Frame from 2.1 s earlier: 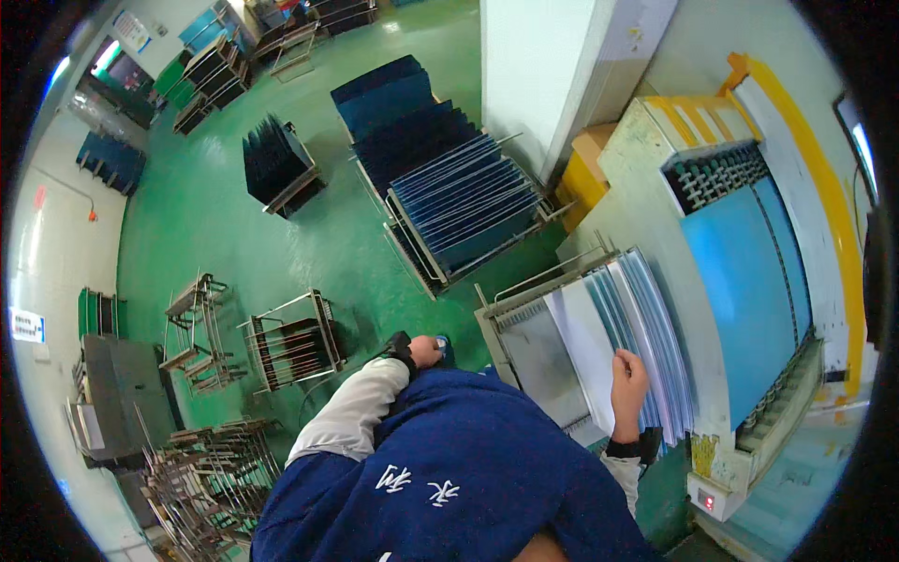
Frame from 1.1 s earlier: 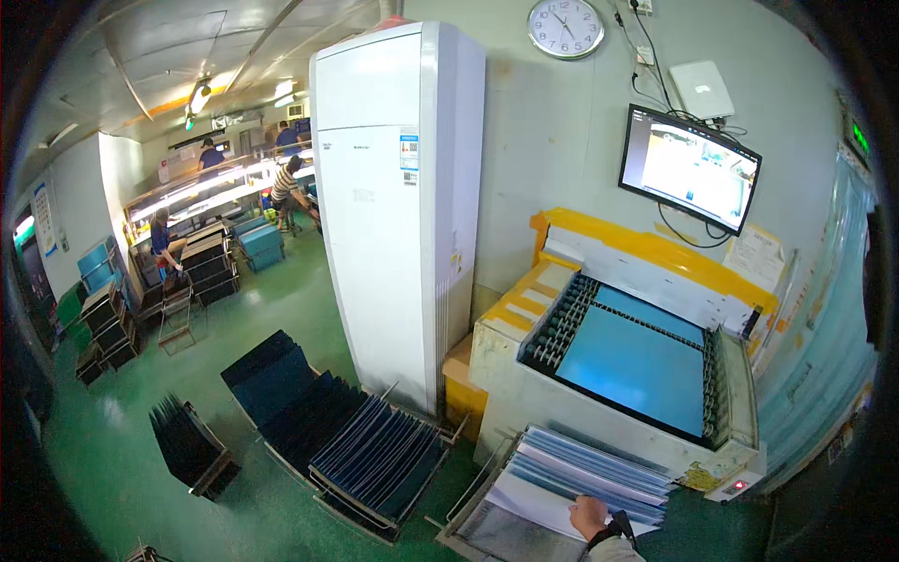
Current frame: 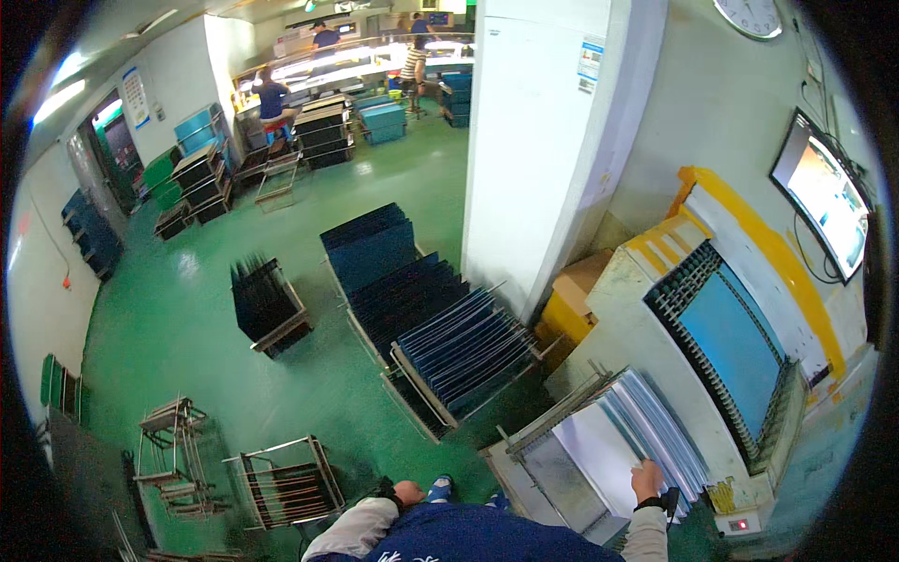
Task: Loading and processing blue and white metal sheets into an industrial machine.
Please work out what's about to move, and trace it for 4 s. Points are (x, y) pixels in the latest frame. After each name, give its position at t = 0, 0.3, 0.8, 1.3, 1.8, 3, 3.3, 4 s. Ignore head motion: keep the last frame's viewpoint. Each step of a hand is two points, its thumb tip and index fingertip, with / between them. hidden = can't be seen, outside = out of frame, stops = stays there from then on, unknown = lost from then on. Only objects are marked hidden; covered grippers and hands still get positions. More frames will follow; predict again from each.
blue and white metal sheet: (601, 455) (601, 455) (627, 450) (773, 401) (799, 402) (716, 397) (723, 401) (729, 395)
left hand: (426, 500)/(416, 496) (430, 493)/(422, 493) (431, 489)/(427, 486) (447, 486)/(440, 483) (453, 481)/(446, 478) (461, 471)/(455, 468) stops
right hand: (634, 472)/(640, 472) (632, 471)/(640, 471) (664, 467)/(672, 470) (771, 486)/(768, 486) (767, 476)/(776, 473) (685, 459)/(699, 438) (685, 456)/(700, 435) (688, 446)/(705, 426)

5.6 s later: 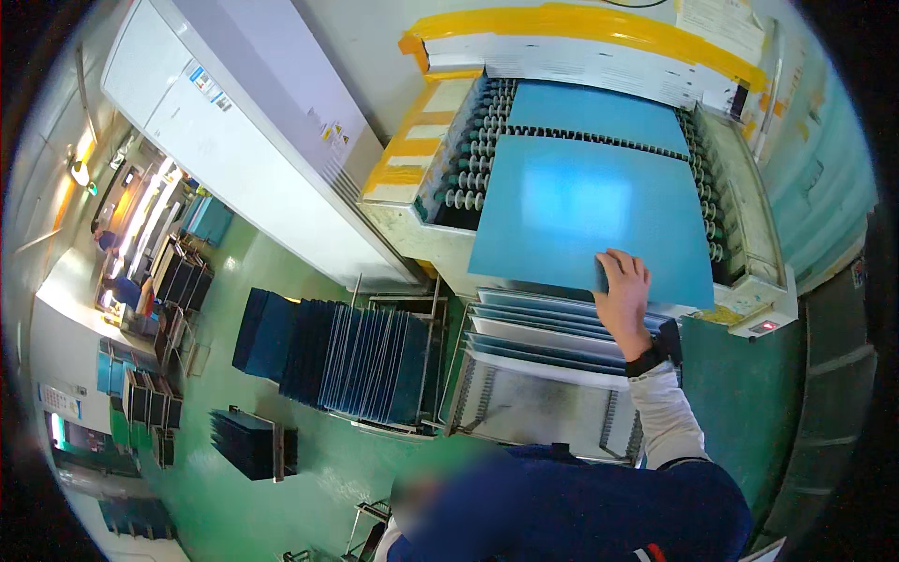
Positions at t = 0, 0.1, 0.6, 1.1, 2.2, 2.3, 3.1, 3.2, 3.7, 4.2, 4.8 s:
blue and white metal sheet: (593, 214) (593, 210) (594, 206) (603, 187) (615, 149) stops
left hand: (444, 476)/(442, 475) (444, 478)/(440, 478) (447, 481)/(443, 481) (430, 459)/(429, 461) (363, 427)/(367, 420) (361, 429)/(367, 423) outside/(406, 537) outside/(405, 537) outside/(416, 524) (368, 389)/(373, 380) (383, 247)/(392, 254)
right hand: (601, 289)/(602, 256) (602, 285)/(603, 251) (601, 277)/(603, 243) (605, 260)/(606, 229) (524, 347)/(522, 334) (526, 349)/(523, 334) (560, 359)/(563, 339) (574, 358)/(580, 338) (588, 361)/(598, 353) (585, 370)/(597, 367) (578, 394)/(592, 385)

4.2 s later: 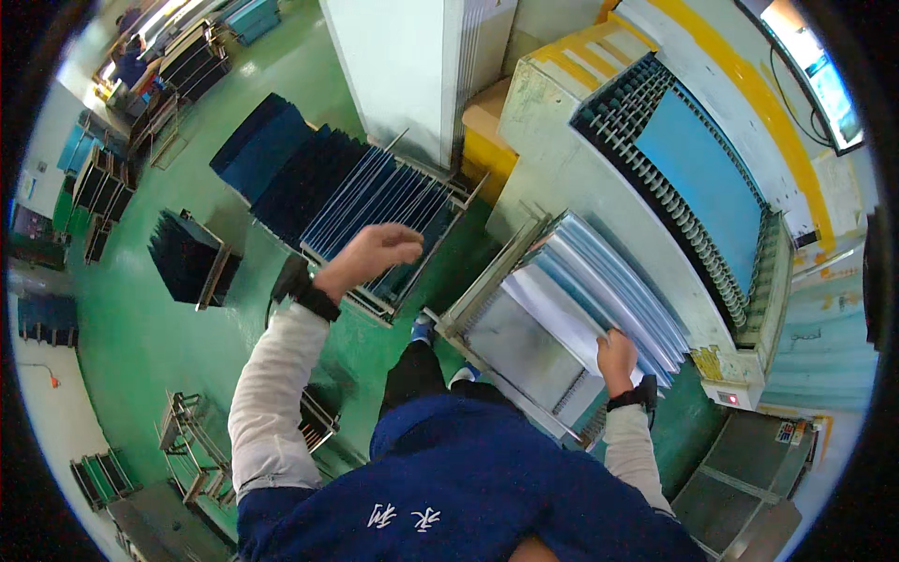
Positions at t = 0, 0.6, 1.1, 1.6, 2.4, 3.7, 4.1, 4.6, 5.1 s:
brown cardboard box: (487, 112) (487, 112) (487, 112) (517, 85) (506, 87) (511, 94) (510, 76) (497, 44) (474, 39)
left hand: (418, 252)/(419, 244) (468, 117)/(467, 129) (478, 125)/(477, 139) (490, 135)/(493, 139) (474, 138)/(479, 143) (468, 132)/(465, 141) (486, 122)/(476, 123) (485, 102)/(462, 93) (447, 96)/(426, 90)
right hand: (599, 341)/(609, 344) (584, 359)/(596, 357) (588, 372)/(598, 358) (589, 366)/(601, 359) (592, 363)/(604, 353) (589, 357)/(600, 345) (593, 356)/(605, 347) (597, 378)/(604, 368) (597, 368)/(605, 358)

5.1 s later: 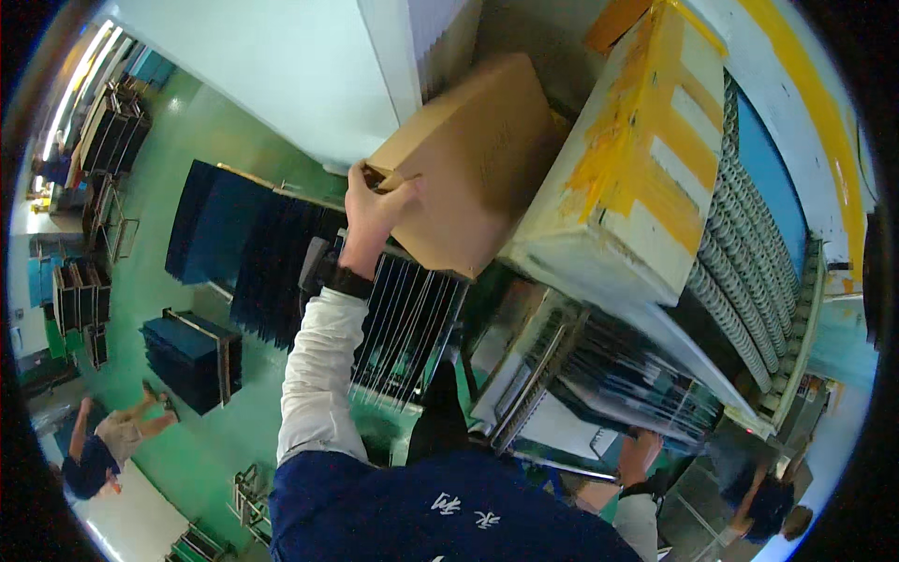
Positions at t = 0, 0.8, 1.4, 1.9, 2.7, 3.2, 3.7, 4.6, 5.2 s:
brown cardboard box: (466, 166) (400, 374) (364, 365) (360, 363) (346, 426) (323, 427) (309, 389) (310, 364) (311, 357)
left hand: (418, 181)/(380, 162) (317, 411)/(314, 390) (285, 441)/(301, 416) (266, 396)/(277, 380) (288, 477)/(259, 425) (275, 466)/(254, 437) (208, 435)/(212, 419) (190, 378)/(193, 370) (232, 397)/(222, 385)
right hand: (628, 438)/(636, 423) (621, 416)/(634, 411) (500, 459)/(512, 431) (400, 387)/(404, 374) (310, 423)/(305, 406) (394, 376)/(389, 364) (419, 387)/(418, 367) (427, 386)/(428, 381) (427, 388)/(431, 378)

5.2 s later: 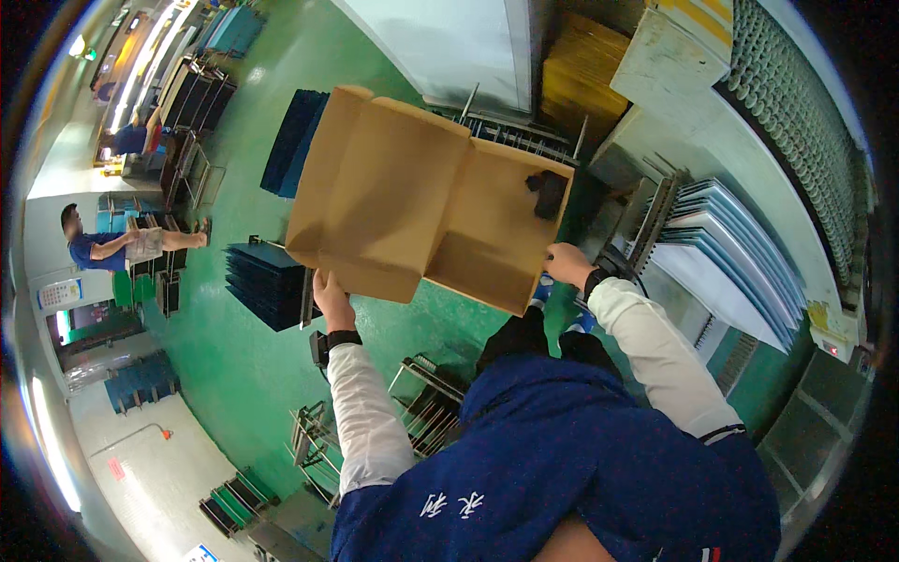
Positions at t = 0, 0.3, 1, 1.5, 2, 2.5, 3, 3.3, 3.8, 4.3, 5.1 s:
blue and white metal sheet: (714, 292) (714, 292) (714, 292) (714, 292) (714, 292) (714, 292) (708, 292) (755, 273) hidden hidden (814, 103)
left hand: (332, 267)/(323, 260) (344, 262)/(328, 256) (462, 273)/(459, 275) (485, 278)/(482, 281) (501, 294)/(502, 300) unknown
right hand: (543, 260)/(546, 255) (547, 258)/(549, 248) (554, 261)/(554, 247) (730, 295)/(746, 264) (727, 311)/(738, 285) (728, 295)/(735, 281) (736, 291)/(742, 289) (809, 307)/(813, 301) unknown

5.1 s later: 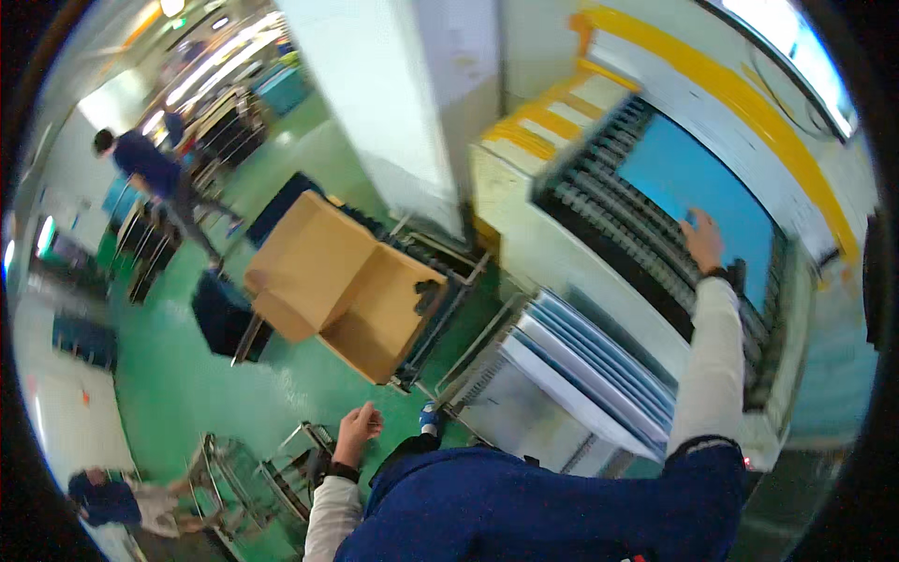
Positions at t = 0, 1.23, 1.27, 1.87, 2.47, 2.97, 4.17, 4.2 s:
blue and white metal sheet: (698, 197) (716, 188) stops
blue and white metal sheet: (573, 398) (573, 398) (573, 398) (573, 398) (562, 376) (696, 334) (693, 260) (694, 260)
left hand: (367, 404)/(376, 414) (402, 409)/(401, 421) (401, 409)/(399, 422) (379, 422)/(381, 435) (367, 429)/(369, 438) (391, 412)/(389, 421) stops
right hand: (685, 224)/(695, 211) (575, 410)/(587, 392) (573, 413)/(585, 394) (597, 389)/(604, 382) (606, 392)/(618, 388) (751, 438)/(755, 425) (666, 312)/(686, 292) (666, 311)/(687, 290)

